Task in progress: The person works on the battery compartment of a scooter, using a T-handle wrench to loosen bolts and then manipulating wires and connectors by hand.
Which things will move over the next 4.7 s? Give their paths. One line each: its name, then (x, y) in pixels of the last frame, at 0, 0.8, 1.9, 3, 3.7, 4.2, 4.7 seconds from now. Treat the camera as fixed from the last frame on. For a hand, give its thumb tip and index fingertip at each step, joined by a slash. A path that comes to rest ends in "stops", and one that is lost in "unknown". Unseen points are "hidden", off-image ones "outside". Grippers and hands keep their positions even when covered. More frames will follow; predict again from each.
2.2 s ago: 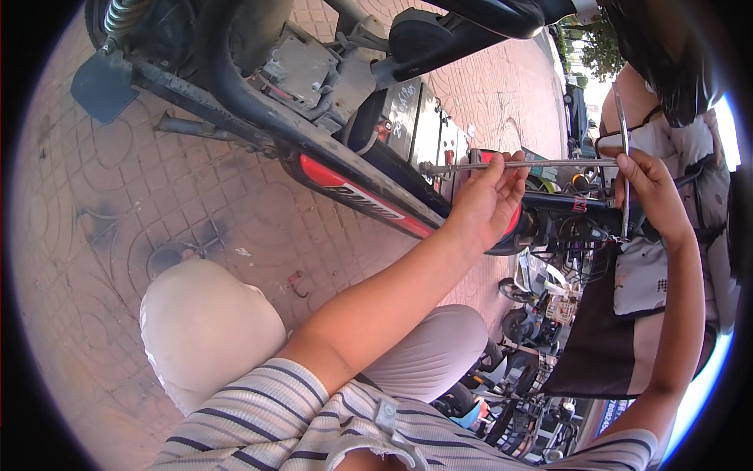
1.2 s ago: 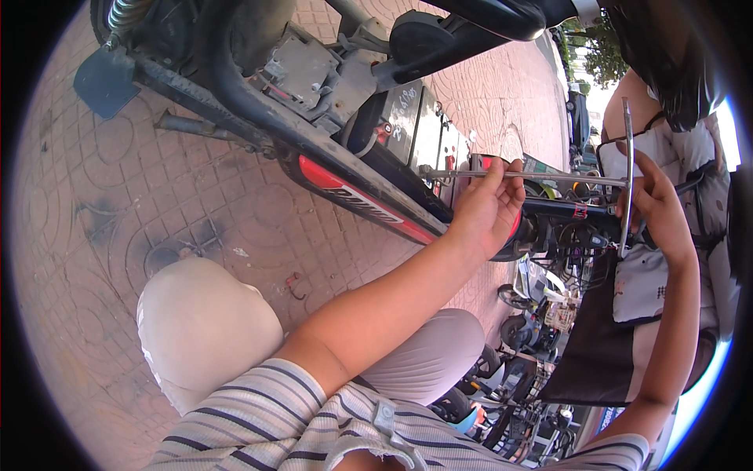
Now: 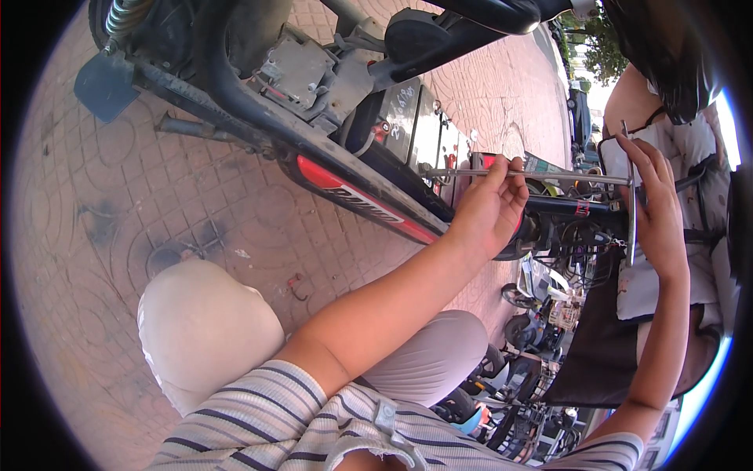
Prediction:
metal T-handle socket wrench: (549, 175) (554, 160) (480, 288) (352, 268) (373, 266) stops
black battery cable with bright red terminal cap: (447, 185) (447, 185) (447, 185) (445, 196) (431, 177) stops
left hand: (500, 157)/(509, 163) (500, 154)/(513, 159) (453, 175)/(451, 168) (413, 172)/(420, 158) (421, 165)/(420, 159) (422, 162)/(424, 161) (425, 160)/(429, 158)
right hand: (635, 182)/(632, 140) (632, 179)/(632, 152) (540, 269)/(526, 292) (381, 283)/(380, 287) (431, 185)/(435, 178) (429, 187)/(436, 181) (424, 186)/(428, 185)

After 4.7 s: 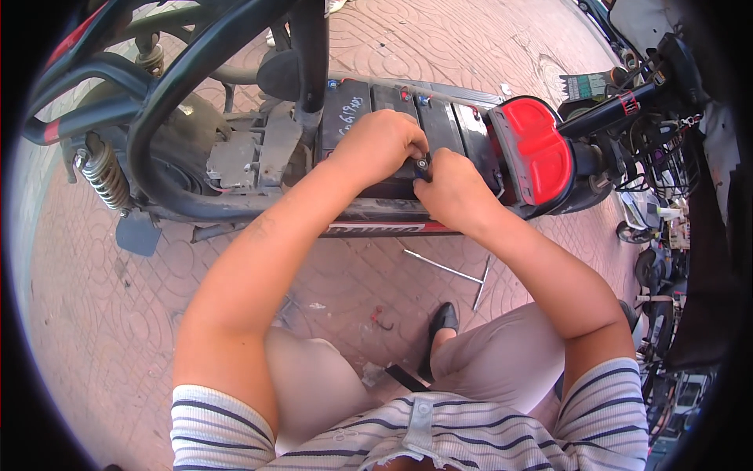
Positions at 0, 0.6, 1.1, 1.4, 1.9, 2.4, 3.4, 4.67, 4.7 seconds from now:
black battery cable with bright red terminal cap: (424, 172) (419, 171) (416, 168) (423, 186) (433, 185) (450, 177) (460, 196) (397, 199) (397, 199)
short curved black wire with dull red end: (379, 320) (379, 320) (379, 320) (379, 320) (379, 320) (379, 320) (375, 320) (404, 308) (404, 308)
left hand: (414, 154)/(419, 149) (411, 157)/(413, 151) (411, 153)/(421, 146) (412, 165)/(421, 156) (419, 180)/(425, 167) (469, 197)/(467, 186) (440, 197)/(441, 187) (386, 290)/(385, 294) (384, 291)/(383, 295)
right hand: (426, 181)/(435, 175) (422, 180)/(435, 193) (416, 191)/(427, 202) (448, 202)/(446, 196) (458, 191)/(449, 182) (452, 238)/(446, 227) (381, 310)/(386, 304) (394, 298)/(395, 285) (393, 300)/(393, 288)

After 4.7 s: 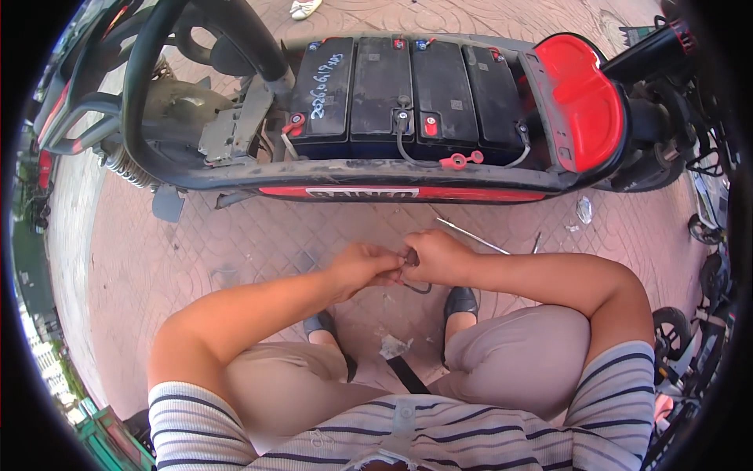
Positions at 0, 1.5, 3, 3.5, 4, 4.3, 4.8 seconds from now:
black battery cable with bright red terminal cap: (416, 161) (427, 157) (454, 146) (444, 151) (458, 135) (464, 134) (467, 131)
short curved black wire with dull red end: (413, 285) (374, 281) stops
small silver terminal bolt: hidden (470, 152) hidden hidden (463, 114) (461, 127) (452, 118)
left hand: (397, 263)/(399, 267) (406, 160)/(407, 145) (442, 163)/(428, 149) (444, 163)/(430, 160) (445, 145)/(431, 149) stops
right hand: (403, 274)/(408, 260) (470, 147)/(467, 156) (449, 124)/(453, 123) (445, 130)/(446, 127) (464, 113)/(470, 111) (462, 123)/(462, 119) (464, 121)/(464, 110)

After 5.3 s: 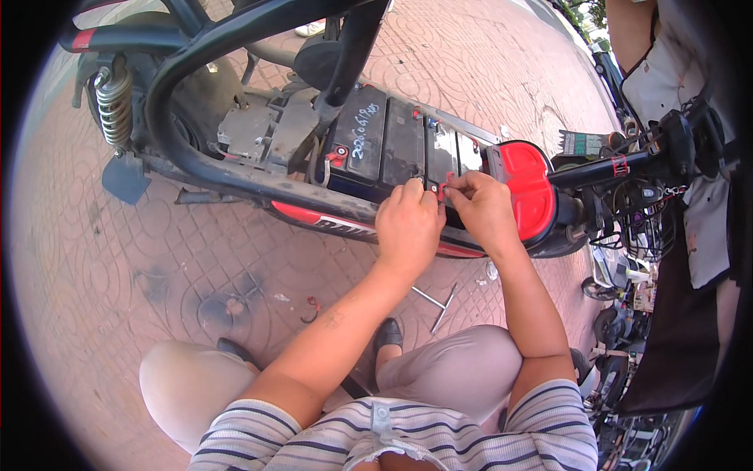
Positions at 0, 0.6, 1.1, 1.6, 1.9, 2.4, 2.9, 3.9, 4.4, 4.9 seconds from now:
left hand: (437, 208)/(430, 208) (439, 210)/(430, 210) (441, 213)/(431, 212) (429, 223)/(428, 216) (437, 225)/(433, 215) (438, 223)/(436, 213) (438, 224)/(437, 213) (438, 221)/(435, 211) (439, 220)/(437, 207) (441, 214)/(437, 204)

